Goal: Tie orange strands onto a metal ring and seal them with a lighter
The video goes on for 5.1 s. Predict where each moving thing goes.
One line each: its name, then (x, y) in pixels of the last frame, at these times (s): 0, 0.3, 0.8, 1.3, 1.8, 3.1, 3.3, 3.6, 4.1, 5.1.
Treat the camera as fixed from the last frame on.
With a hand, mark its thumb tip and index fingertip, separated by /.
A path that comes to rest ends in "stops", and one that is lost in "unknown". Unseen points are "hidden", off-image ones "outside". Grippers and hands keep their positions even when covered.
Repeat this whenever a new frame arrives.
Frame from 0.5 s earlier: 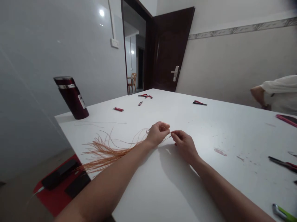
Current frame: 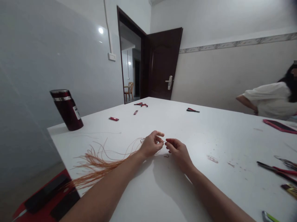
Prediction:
single metal hook with orange strand: (164, 142) (168, 140) outside hidden outside outside outside outside outside outside
left hand: (165, 142)/(165, 135) (168, 139)/(168, 131) (240, 138)/(233, 127) unknown
right hand: (168, 142)/(166, 140) (172, 138)/(170, 139) outside unknown

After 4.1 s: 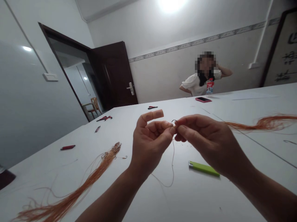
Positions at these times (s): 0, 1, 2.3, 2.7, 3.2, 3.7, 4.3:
single metal hook with orange strand: (174, 137) (172, 142) (171, 147) (156, 132) (137, 119) (166, 142) (212, 159)
left hand: (174, 129)/(163, 114) (175, 132)/(162, 113) (171, 133)/(168, 119) (141, 113)/(128, 102) (133, 108)/(118, 100) (161, 124)/(148, 113) (203, 153)/(196, 134)
right hand: (179, 127)/(177, 128) (184, 128)/(185, 133) (174, 135)/(173, 135) (169, 144)/(168, 140) outside unknown

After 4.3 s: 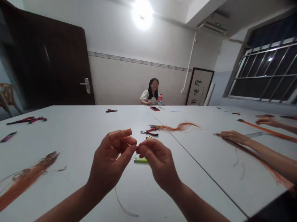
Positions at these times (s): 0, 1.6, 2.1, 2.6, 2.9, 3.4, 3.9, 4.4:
bundle of orange strands with metal hooks: (23, 184) outside outside outside outside outside outside (93, 218)
left hand: (133, 148)/(129, 135) (27, 201)/(24, 168) (26, 186)/(27, 179) (44, 189)/(45, 181) outside/(34, 198) outside outside outside

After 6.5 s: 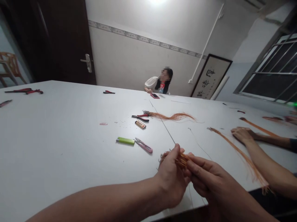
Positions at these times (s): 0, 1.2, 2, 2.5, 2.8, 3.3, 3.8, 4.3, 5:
bundle of orange strands with metal hooks: (182, 160) (194, 157) (193, 157) (196, 159) stops
single metal hook with orange strand: hidden hidden hidden (179, 122) (183, 123) (184, 125) (185, 120) (173, 120) (130, 129)
left hand: (177, 145)/(188, 152) (192, 127)/(190, 130) (187, 118)/(178, 124) (182, 119)/(177, 123) (185, 122)/(183, 126) (186, 128)/(189, 129) (188, 120)/(185, 114) (175, 119)/(172, 111) (134, 124)/(133, 117)
right hand: (185, 161)/(182, 169) (207, 156)/(204, 156) (205, 163)/(200, 162) unknown

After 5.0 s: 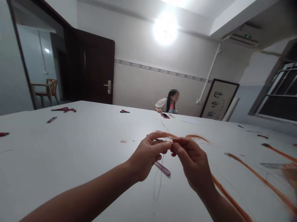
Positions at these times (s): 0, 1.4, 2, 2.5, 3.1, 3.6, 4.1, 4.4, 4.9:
single metal hook with orange strand: (168, 147) (132, 153) (145, 139) (148, 146) (147, 146) (148, 147) (145, 139) (147, 142) (149, 145)
green lighter: hidden (140, 158) (153, 151) (157, 147) (156, 148) (155, 149) (157, 148) stops
left hand: (171, 143)/(168, 137) (144, 134)/(142, 131) (146, 140)/(145, 137) (150, 147)/(147, 144) (148, 146)/(147, 142) (147, 147)/(147, 143) (146, 139)/(144, 135) (147, 142)/(145, 138) (148, 146)/(148, 141)
right hand: (174, 144)/(173, 143) (143, 158)/(139, 159) (151, 145)/(151, 148) (148, 145)/(149, 151) (148, 146)/(149, 150) (148, 149)/(148, 152) unknown

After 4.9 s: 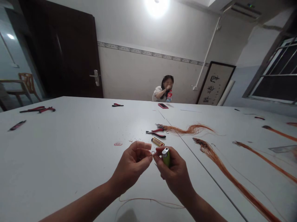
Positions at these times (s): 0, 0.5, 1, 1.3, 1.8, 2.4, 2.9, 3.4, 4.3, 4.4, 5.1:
green lighter: (166, 157) (165, 159) (164, 160) (164, 160) (164, 160) (164, 160) (164, 160) (163, 161) (163, 161) (163, 161) (221, 129)
right hand: (156, 157)/(157, 153) (157, 159)/(157, 154) (157, 161)/(156, 155) (158, 162)/(156, 155) (158, 163)/(156, 155) (158, 162)/(156, 155) (158, 162)/(156, 156) (158, 162)/(155, 156) (158, 162)/(155, 157) (157, 162)/(155, 156) (210, 126)/(221, 119)

